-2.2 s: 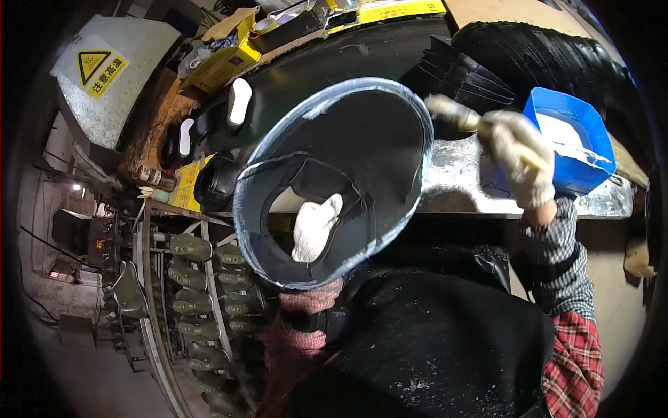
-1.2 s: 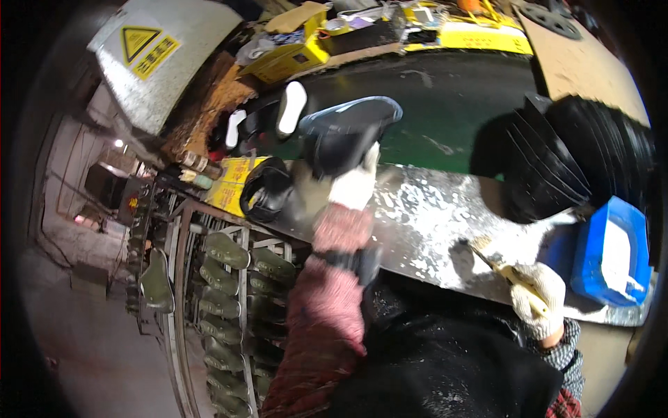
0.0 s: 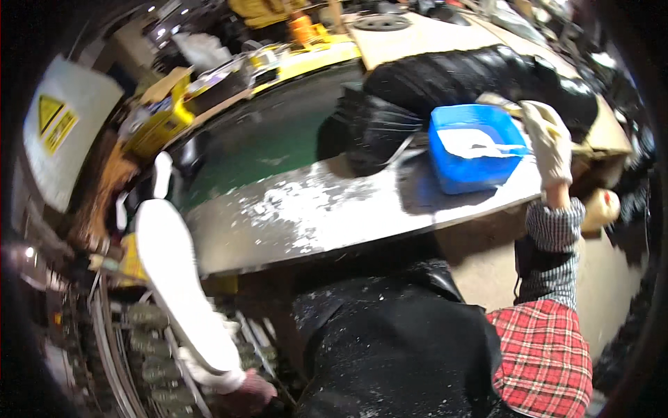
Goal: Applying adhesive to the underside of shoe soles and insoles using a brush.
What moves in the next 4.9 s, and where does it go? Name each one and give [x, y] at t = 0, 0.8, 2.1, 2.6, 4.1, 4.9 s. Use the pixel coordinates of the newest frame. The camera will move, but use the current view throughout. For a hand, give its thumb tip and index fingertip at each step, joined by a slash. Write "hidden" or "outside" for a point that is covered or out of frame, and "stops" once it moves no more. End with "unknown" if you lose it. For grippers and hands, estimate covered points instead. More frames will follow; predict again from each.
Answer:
wooden-handled glue brush: [514, 109] [311, 192] [331, 237] [310, 182] [362, 211] [520, 138]
black shoe upper: [169, 243] [169, 243] [169, 243] [169, 243] [169, 243] [127, 250]
green shoe last with white insole: [184, 287] [297, 267] [294, 269] [295, 269] [188, 157] [188, 157]
left hand: [182, 349]/[193, 306] [272, 303]/[321, 290] [274, 296]/[302, 281] [275, 308]/[306, 290] [150, 256]/[147, 254] [141, 264]/[155, 257]
right hand: [519, 112]/[516, 110] [310, 207]/[307, 200] [346, 220]/[340, 219] [323, 203]/[306, 192] [370, 223]/[361, 211] [511, 133]/[516, 134]

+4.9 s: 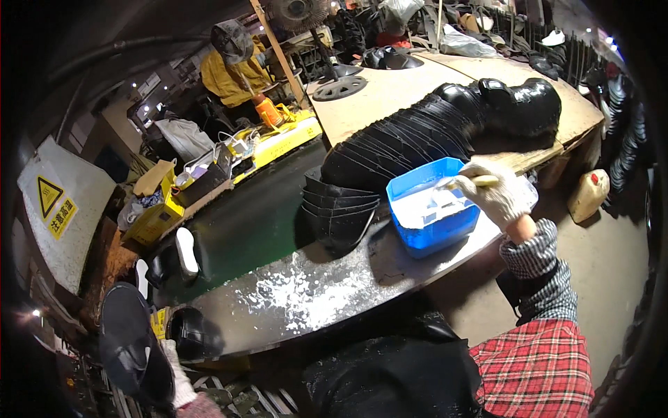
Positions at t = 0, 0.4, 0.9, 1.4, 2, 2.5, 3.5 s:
wooden-handled glue brush: [468, 182] [416, 238] [319, 276] [308, 360] [355, 314] [293, 274] [309, 331]
black shoe upper: [136, 343] [254, 333] [261, 339] [276, 309] [275, 323] [294, 327] [173, 262]
left hand: [151, 355]/[162, 349] [268, 346]/[280, 351] [291, 352]/[292, 355] [267, 324]/[266, 323] [302, 343]/[286, 329] [300, 339]/[296, 326] unknown
right hand: [457, 181]/[463, 179] [425, 238]/[417, 228] [316, 271]/[311, 266] [326, 364]/[310, 356] [374, 312]/[357, 300] [295, 279]/[285, 269] [323, 321]/[317, 313]

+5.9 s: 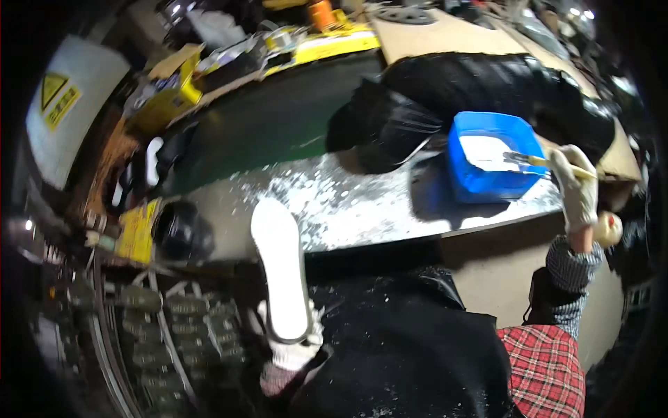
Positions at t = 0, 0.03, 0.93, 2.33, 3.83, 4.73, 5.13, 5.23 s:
wooden-handled glue brush: [545, 163] [540, 165] [275, 216] [298, 277] [360, 130] [522, 138] [530, 172] [537, 184]
black shoe upper: [181, 231] [181, 231] [181, 231] [181, 231] [273, 187] [286, 237] [309, 254] [313, 252]
green shoe last with white insole: [282, 270] [281, 270] [298, 263] [271, 269] [183, 143] stops
left hand: [258, 304]/[307, 304] [256, 302]/[306, 303] [261, 301]/[292, 281] [234, 303]/[277, 290] [246, 196]/[244, 183] [329, 286]/[328, 271] [334, 292]/[334, 277] [325, 293]/[323, 282]
right hand: [552, 151]/[548, 157] [552, 154]/[549, 161] [269, 224]/[278, 216] [311, 293]/[298, 287] [364, 145]/[354, 129] [515, 132]/[516, 137] [525, 171]/[528, 170] [536, 181]/[536, 178]

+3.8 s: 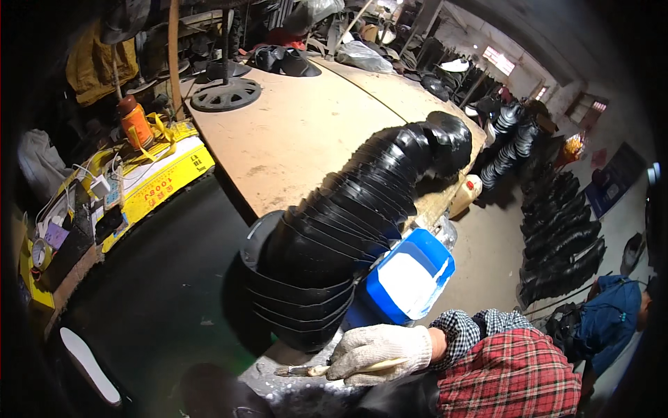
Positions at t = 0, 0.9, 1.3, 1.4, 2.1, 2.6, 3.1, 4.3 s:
wooden-handled glue brush: [334, 369] [433, 251] [450, 279] [462, 291] [396, 366] outside [401, 361] [373, 405]
black shoe upper: [217, 395] outside outside outside outside [289, 395] outside outside
right hand: [353, 382]/[332, 374] [432, 256]/[425, 250] [448, 283]/[447, 278] [462, 290]/[460, 286] [407, 365]/[392, 359] outside [414, 363]/[408, 352] [385, 402]/[379, 399]

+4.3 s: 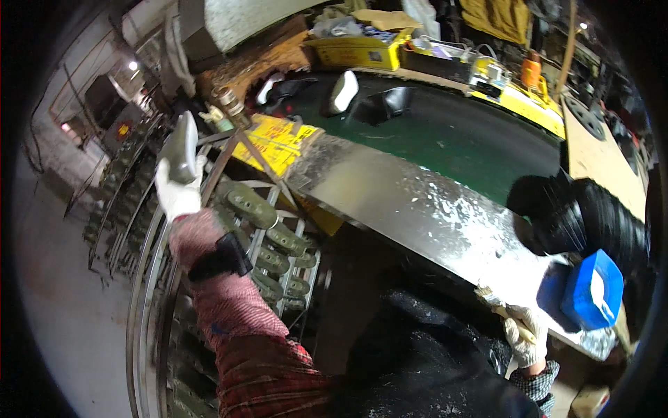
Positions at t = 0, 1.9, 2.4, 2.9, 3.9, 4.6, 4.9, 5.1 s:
wooden-handled glue brush: [504, 312] [496, 298] [509, 317] [504, 270] [583, 335] [606, 315] [607, 332] [604, 322]
black shoe upper: hidden hidden hidden hidden [513, 211] [475, 222] [449, 184] [448, 248]
green shoe last with white insole: [182, 148] [442, 276] [440, 272] [421, 279] [401, 93] stops
left hand: [164, 160]/[171, 154] [420, 292]/[445, 293] [419, 279]/[448, 291] [384, 282]/[427, 304] [536, 196]/[528, 213] [511, 256]/[505, 260] [477, 238]/[477, 245] [451, 267]/[451, 274]
right hand: [509, 322]/[512, 315] [499, 296]/[496, 289] [523, 329]/[518, 317] [502, 273]/[501, 289] [573, 342]/[586, 330] [606, 308]/[607, 312] [611, 323]/[606, 327] [602, 327]/[606, 320]

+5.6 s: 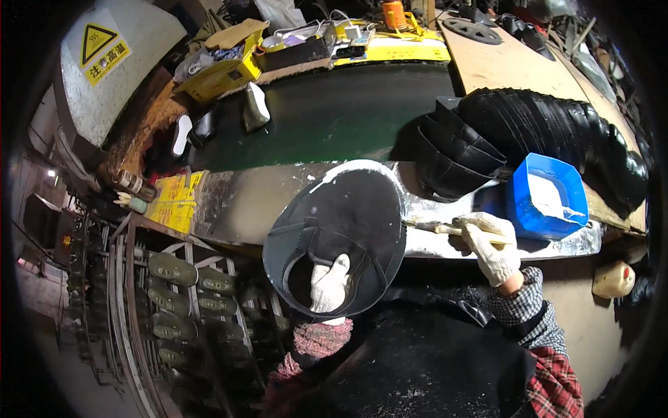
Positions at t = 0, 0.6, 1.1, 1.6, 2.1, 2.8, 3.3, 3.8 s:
wooden-handled glue brush: [455, 230] [455, 258] [471, 202] [456, 241] [429, 254] [577, 185] [538, 232] [402, 273]
black shoe upper: [335, 238] [373, 203] [341, 239] [264, 119] stops
green shoe last with white insole: [172, 269] [172, 269] [172, 269] [172, 269] [172, 273] [340, 256] [346, 261] [360, 264]
left hand: [343, 259]/[334, 238] [352, 215]/[350, 237] [347, 249]/[352, 235] [285, 154]/[295, 147] [170, 265]/[168, 272] [298, 291]/[346, 265] [322, 289]/[370, 297] [368, 292]/[369, 270]
right hand: [463, 229]/[455, 220] [463, 260]/[453, 256] [485, 220]/[478, 200] [470, 251]/[470, 239] [442, 258]/[441, 249] [581, 174]/[577, 177] [545, 229]/[541, 219] [414, 264]/[411, 248]

